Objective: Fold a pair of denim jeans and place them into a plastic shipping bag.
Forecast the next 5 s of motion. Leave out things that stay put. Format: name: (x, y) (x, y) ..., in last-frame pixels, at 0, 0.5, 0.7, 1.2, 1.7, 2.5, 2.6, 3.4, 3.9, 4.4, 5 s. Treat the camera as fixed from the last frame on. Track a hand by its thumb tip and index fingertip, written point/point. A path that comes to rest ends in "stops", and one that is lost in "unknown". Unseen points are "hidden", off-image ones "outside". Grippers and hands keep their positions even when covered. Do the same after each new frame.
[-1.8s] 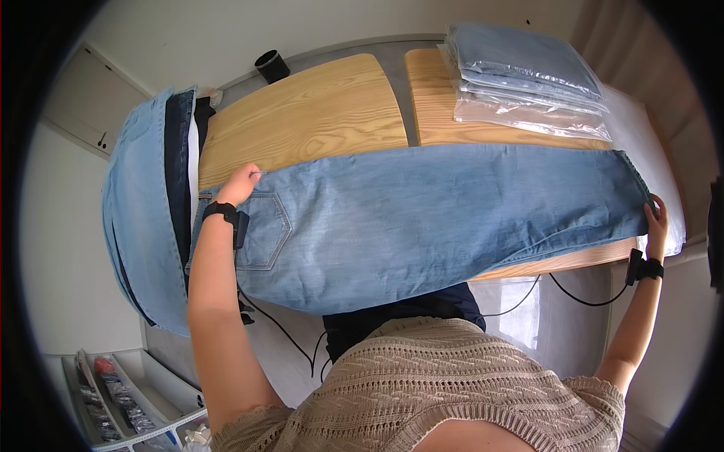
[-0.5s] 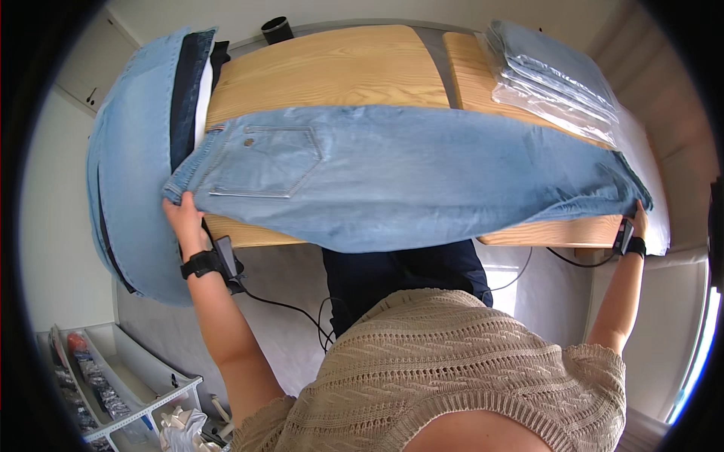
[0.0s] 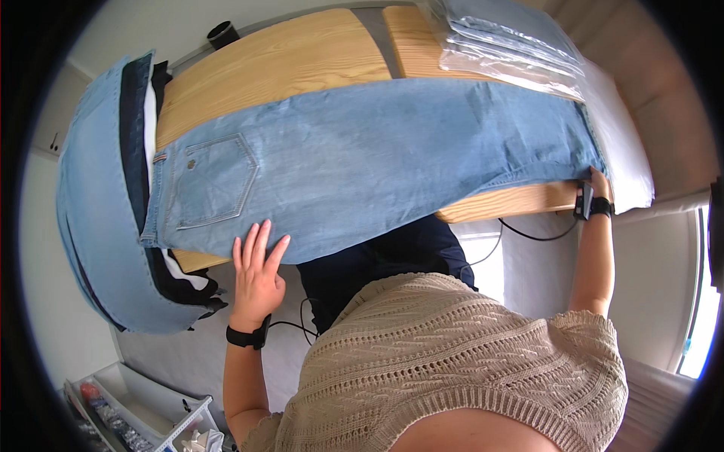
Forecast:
light blue denim jeans: (379, 156) (389, 150) (380, 154) (347, 170) (343, 160) (329, 161) (321, 158) (305, 155) (313, 157) (356, 147) (423, 137)
left hand: (265, 269)/(282, 237) (257, 256)/(272, 228) (258, 252)/(271, 227) (248, 264)/(251, 235) (210, 256)/(209, 238) (212, 212)/(208, 232) (212, 212)/(209, 232) (194, 241)/(167, 235) (194, 221)/(178, 210) (203, 222)/(175, 213) (191, 224)/(171, 215)
right hand: (590, 161)/(584, 170) (581, 159)/(596, 151) (437, 228)/(430, 188) (429, 211)/(406, 190) (465, 187)/(458, 171) (393, 164)/(389, 144) (332, 192)/(312, 167) (304, 196)/(289, 166) (312, 161)/(313, 141) (353, 209)/(338, 169) (598, 164)/(611, 174)

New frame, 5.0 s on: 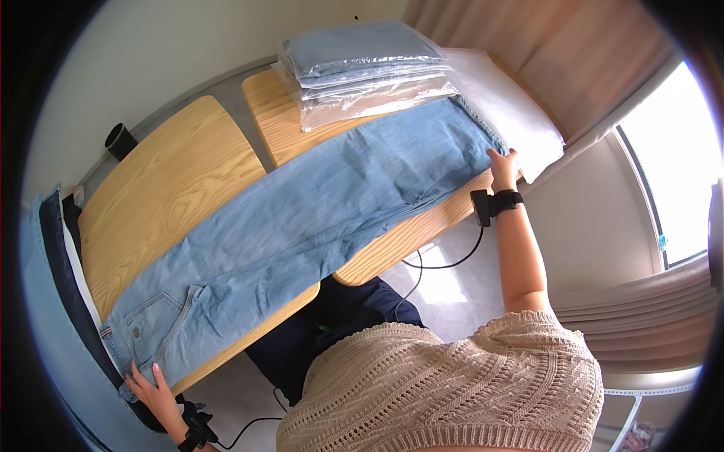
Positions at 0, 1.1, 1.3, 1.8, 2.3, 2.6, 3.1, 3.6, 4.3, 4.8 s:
light blue denim jeans: (303, 220) (301, 224) (292, 229) (249, 254) (250, 260) (254, 256) (255, 253) (240, 267) (237, 264) (251, 229)
right hand: (492, 148)/(509, 149) (495, 122)/(482, 122) (495, 80)/(477, 78) (275, 296)/(240, 277) (285, 324)/(253, 290) (382, 224)/(377, 193) (272, 309)/(245, 280) (257, 331)/(231, 311) (257, 335)/(233, 313) (314, 217)/(290, 220)

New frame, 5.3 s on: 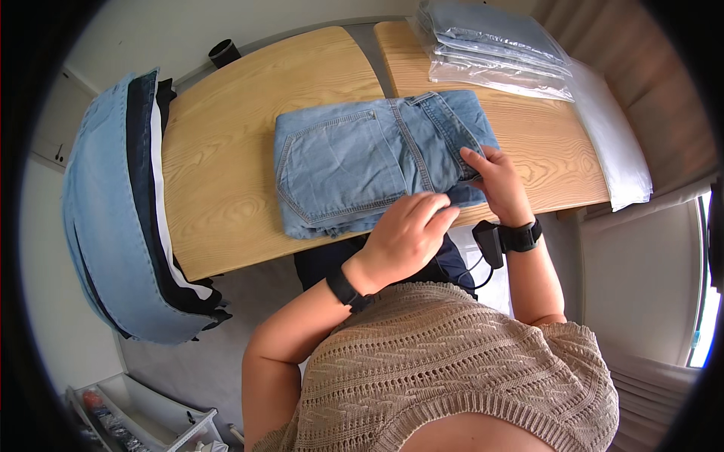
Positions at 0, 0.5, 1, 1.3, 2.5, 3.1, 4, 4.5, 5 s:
light blue denim jeans: (379, 160) (407, 137) (403, 159) (404, 158) (406, 155) (410, 147) stops
clear plastic bag: hidden hidden hidden hidden (613, 110) (613, 124) (577, 84) (417, 156) (429, 159)
left hand: (437, 224)/(450, 205) (372, 236)/(365, 202) (367, 246)/(361, 216) (366, 252)/(363, 221) (347, 242)/(355, 197) (352, 240)/(357, 198) (354, 234)/(354, 188) (308, 209)/(321, 192) (372, 240)/(382, 222)
right hand: (467, 149)/(460, 153) (538, 66)/(520, 58) (514, 159)/(506, 156) (512, 161)/(524, 150) (499, 181)/(505, 138) (593, 168)/(602, 162) (564, 76)/(548, 91) (300, 257)/(311, 268) (323, 271)/(324, 275)

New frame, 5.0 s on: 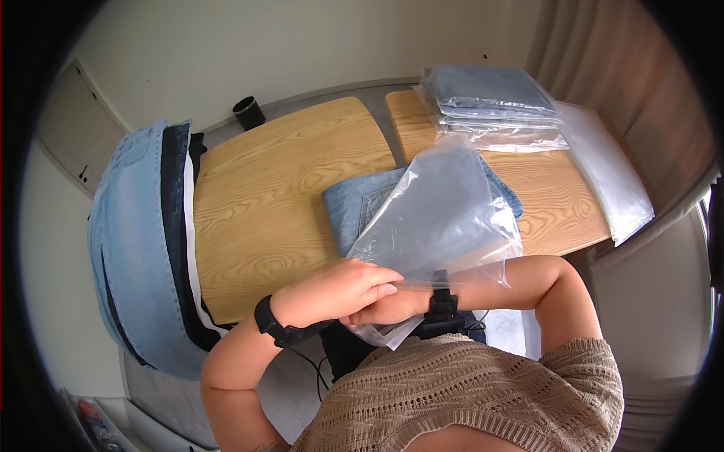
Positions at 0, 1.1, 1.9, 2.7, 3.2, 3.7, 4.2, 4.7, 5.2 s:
light blue denim jeans: (421, 206) (421, 217) (515, 190) stops
clear plastic bag: (436, 224) (296, 237) (298, 219) (320, 204) stops
wooden table: (303, 198) (303, 198) (303, 198) (303, 198) (317, 202) (323, 198) (327, 203) (323, 213) (327, 209)
left hand: (390, 292)/(398, 278) (200, 226)/(208, 225) (208, 213)/(211, 212) (221, 342)/(236, 340) (237, 315)/(246, 308) (234, 315)/(245, 312) (239, 317)/(248, 313) (238, 311)/(250, 306) (243, 316)/(254, 308)
right hand: (346, 319)/(347, 323) (491, 191)/(502, 199) (574, 210)/(569, 213) (402, 309)/(398, 318) (386, 258)/(367, 263) (390, 255)/(369, 259) (408, 239)/(384, 245) (422, 296)/(403, 272) (428, 304)/(410, 284)

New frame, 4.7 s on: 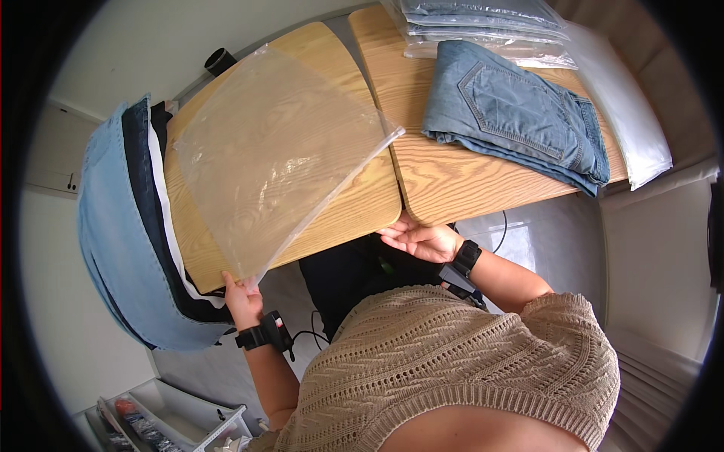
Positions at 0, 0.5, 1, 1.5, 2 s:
light blue denim jeans: (516, 115) (516, 115) (516, 115) (516, 116) (503, 130)
left hand: (221, 273)/(234, 264) (226, 278)/(237, 266) (285, 199)/(304, 202) (460, 106)/(435, 107) (345, 181)/(341, 167)
right hand: (404, 238)/(382, 211) (411, 248)/(390, 223) (602, 156)/(614, 155) (590, 146)/(579, 151) (584, 146)/(574, 147)

